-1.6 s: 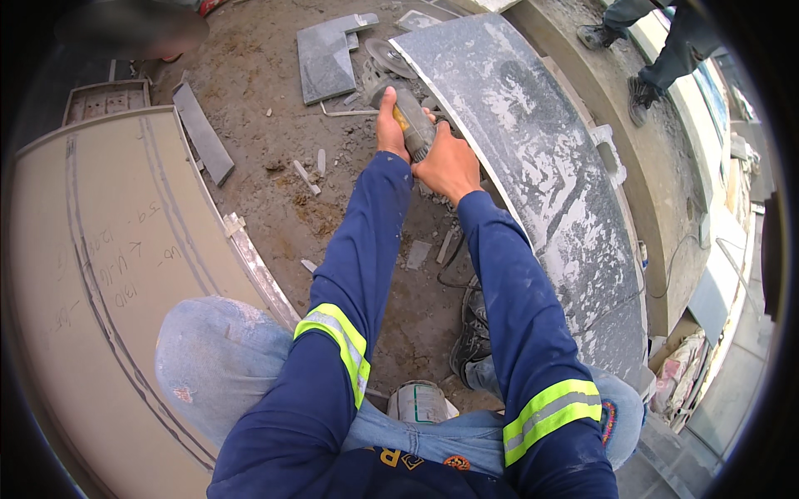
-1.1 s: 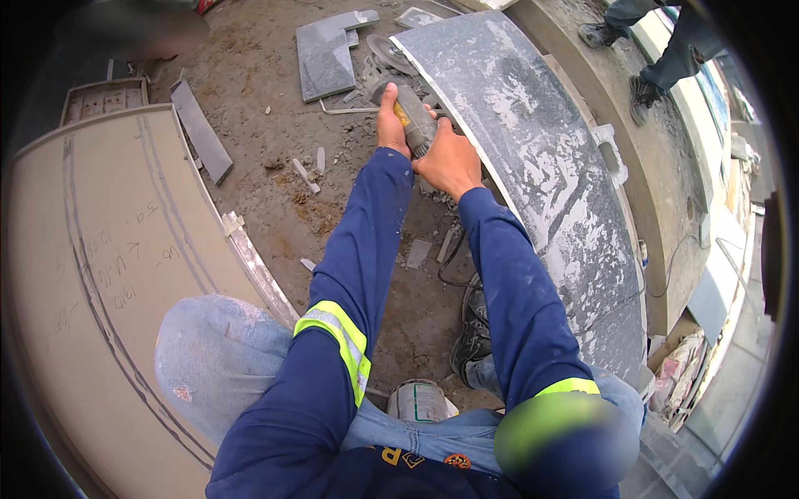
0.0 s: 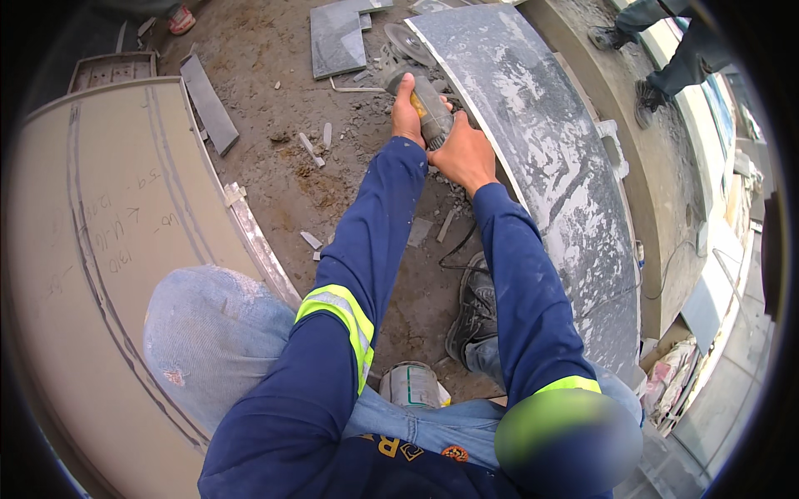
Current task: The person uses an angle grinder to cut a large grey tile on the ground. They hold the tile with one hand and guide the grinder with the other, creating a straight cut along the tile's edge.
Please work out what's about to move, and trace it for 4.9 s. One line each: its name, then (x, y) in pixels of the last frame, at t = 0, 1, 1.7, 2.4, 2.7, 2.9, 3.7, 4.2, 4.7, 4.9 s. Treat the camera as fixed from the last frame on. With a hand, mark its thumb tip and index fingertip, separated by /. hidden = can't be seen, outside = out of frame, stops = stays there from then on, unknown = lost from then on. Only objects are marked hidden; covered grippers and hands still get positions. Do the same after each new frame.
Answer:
grey angle grinder: (423, 97) (424, 94) (426, 94) (386, 96) (360, 131) (362, 142) (355, 138) (361, 140) stops
left hand: (404, 73)/(432, 89) (408, 70)/(433, 85) (408, 72)/(434, 86) (369, 78)/(396, 88) (352, 114)/(367, 119) (341, 121)/(358, 124) (336, 122)/(354, 121) (341, 121)/(360, 120) stops
right hand: (431, 155)/(456, 126) (430, 150)/(458, 122) (430, 153)/(459, 122) (401, 153)/(428, 120) (383, 184)/(403, 146) (425, 134)/(435, 126) (443, 58)/(450, 57) (442, 54)/(441, 51) (442, 52)/(447, 55) (447, 52)/(451, 58)

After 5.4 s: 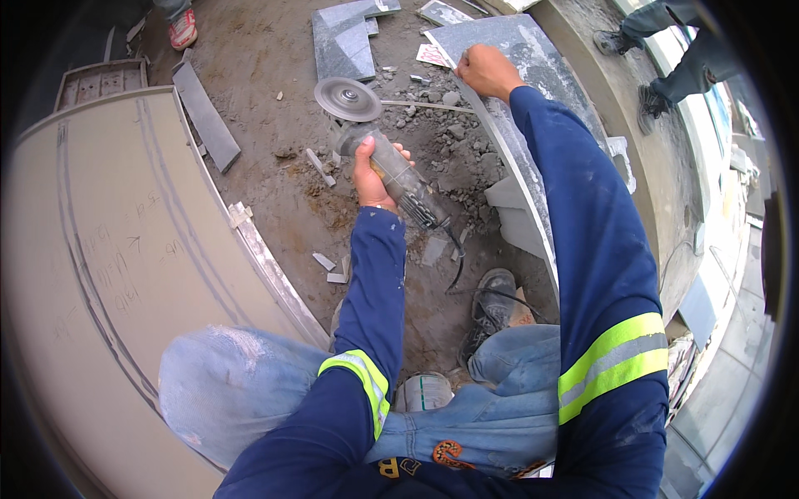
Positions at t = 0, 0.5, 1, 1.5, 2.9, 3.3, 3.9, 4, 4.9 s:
grey angle grinder: (383, 156) (387, 158) (388, 156) (386, 156) (369, 154) (350, 170) stops
left hand: (365, 139)/(384, 137) (368, 138)/(387, 138) (368, 137)/(387, 135) (367, 138)/(386, 136) (344, 138)/(368, 133) (328, 155)/(348, 148) (335, 150)/(357, 145) stops
right hand: (460, 69)/(463, 70) (457, 69)/(461, 70) (461, 69)/(472, 74) (453, 74)/(462, 72) (434, 177)/(442, 156) (455, 73)/(462, 76) (463, 73)/(471, 77) (467, 71)/(472, 76) (457, 70)/(461, 72)

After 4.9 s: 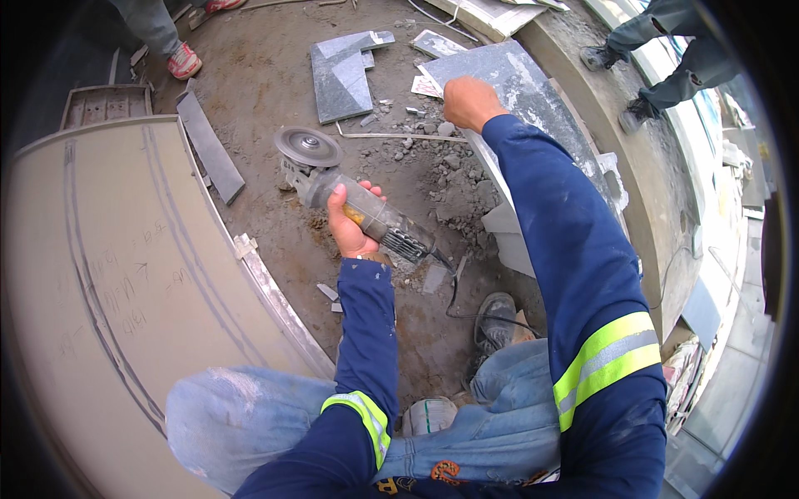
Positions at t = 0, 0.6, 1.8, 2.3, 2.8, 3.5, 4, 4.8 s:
left hand: (335, 186)/(356, 180) (338, 186)/(355, 180) (328, 188)/(350, 182) (325, 190)/(348, 183) stops
right hand: (452, 101)/(456, 103) (459, 94)/(465, 93) (478, 107)/(461, 103) (467, 105)/(457, 99) (466, 99)/(469, 102) (454, 101)/(461, 103) (477, 98)/(482, 99) (449, 99)/(449, 94)

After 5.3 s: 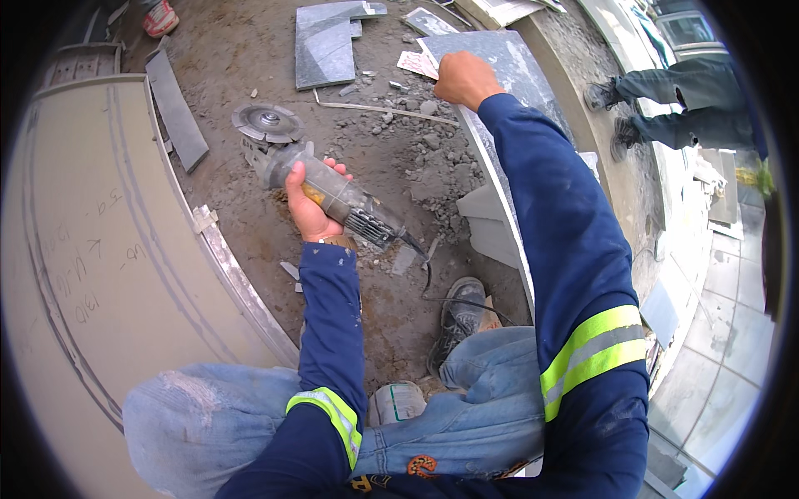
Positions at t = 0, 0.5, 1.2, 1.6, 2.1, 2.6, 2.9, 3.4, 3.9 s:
grey angle grinder: (318, 181) (308, 178) (332, 178) (365, 176) (363, 203) (354, 178) (372, 189) (346, 212) (351, 222)
white tape strip: (478, 140) (478, 140) (481, 158) (546, 262) (510, 385) (453, 412) (434, 397) (466, 390) (475, 377)
left hand: (291, 163)/(316, 157) (283, 162)/(312, 152) (305, 160)/(334, 152) (321, 134)/(368, 120) (352, 177)/(392, 162) (345, 160)/(383, 150) (370, 171)/(405, 163) (332, 198)/(381, 174) (342, 211)/(391, 184)
right hand: (446, 82)/(450, 77) (473, 80)/(489, 93) (479, 125)/(490, 139) (571, 277)/(561, 279) (516, 404)/(521, 402) outside (387, 485)/(390, 484) (480, 394)/(479, 395) (493, 374)/(488, 371)

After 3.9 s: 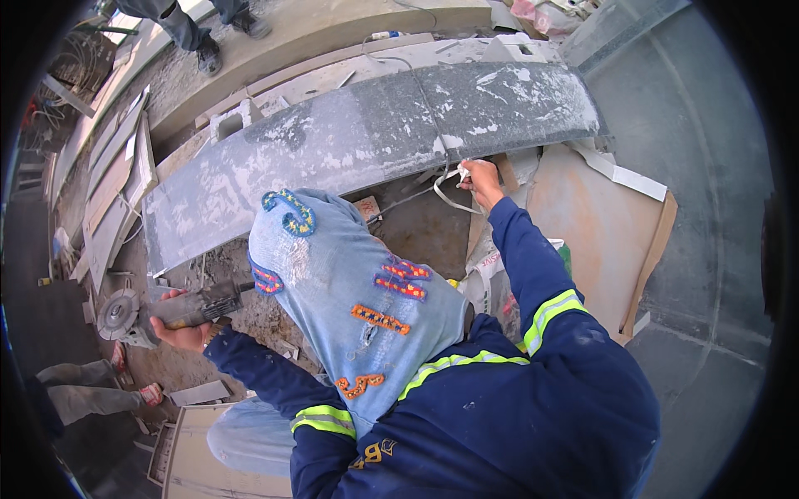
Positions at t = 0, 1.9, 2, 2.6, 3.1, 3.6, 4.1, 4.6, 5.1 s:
grey angle grinder: (172, 312) (164, 352) (177, 347) (156, 335) (163, 347) (165, 325) (181, 317) (187, 327) (189, 324)
white tape strip: (447, 190) (496, 204) (502, 193) (431, 217) (624, 265) hidden hidden hidden hidden
left hand: (152, 319)/(164, 292) (157, 360)/(161, 333) (163, 359)/(167, 332) (140, 346)/(145, 317) (147, 364)/(148, 334) (143, 339)/(148, 314) (159, 333)/(165, 308) (170, 342)/(175, 320) (172, 341)/(175, 318)
right hand: (463, 161)/(461, 167) (598, 284)/(607, 281) (611, 288)/(620, 284) (416, 200)/(422, 197) (679, 299)/(675, 308) (565, 253)/(569, 250) (560, 254)/(559, 245) (545, 280)/(546, 272) (545, 277)/(551, 266)

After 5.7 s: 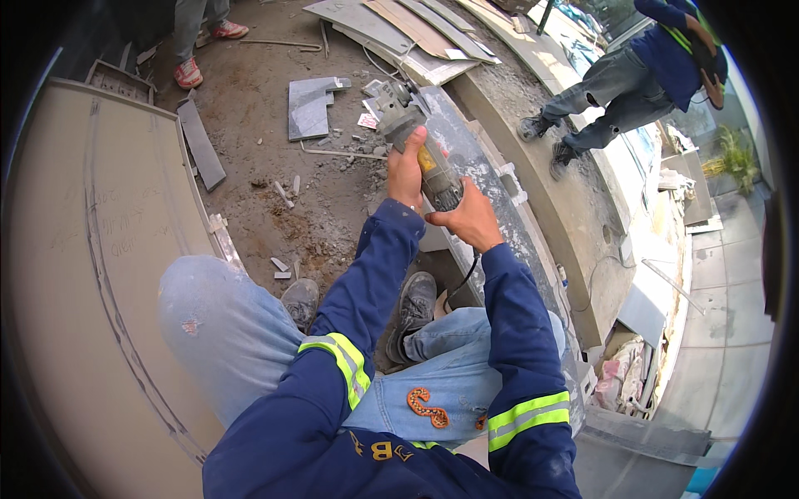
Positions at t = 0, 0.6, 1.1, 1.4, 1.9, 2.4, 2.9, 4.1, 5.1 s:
grey angle grinder: (421, 150) (426, 184) (433, 197) (396, 176) (366, 175) (377, 169) (382, 173) stops
left hand: (422, 129)/(432, 138) (433, 171)/(434, 185) (437, 183)/(440, 191) (374, 159)/(404, 171) (342, 160)/(374, 169) (354, 156)/(383, 167) (361, 162)/(388, 168) (367, 161)/(391, 169) (369, 160)/(391, 168)
right hand: (431, 220)/(459, 184) (427, 240)/(433, 225) (430, 247)/(443, 231) (401, 225)/(424, 206) (374, 216)/(391, 193) (377, 207)/(401, 188) (389, 211)/(407, 189) stops

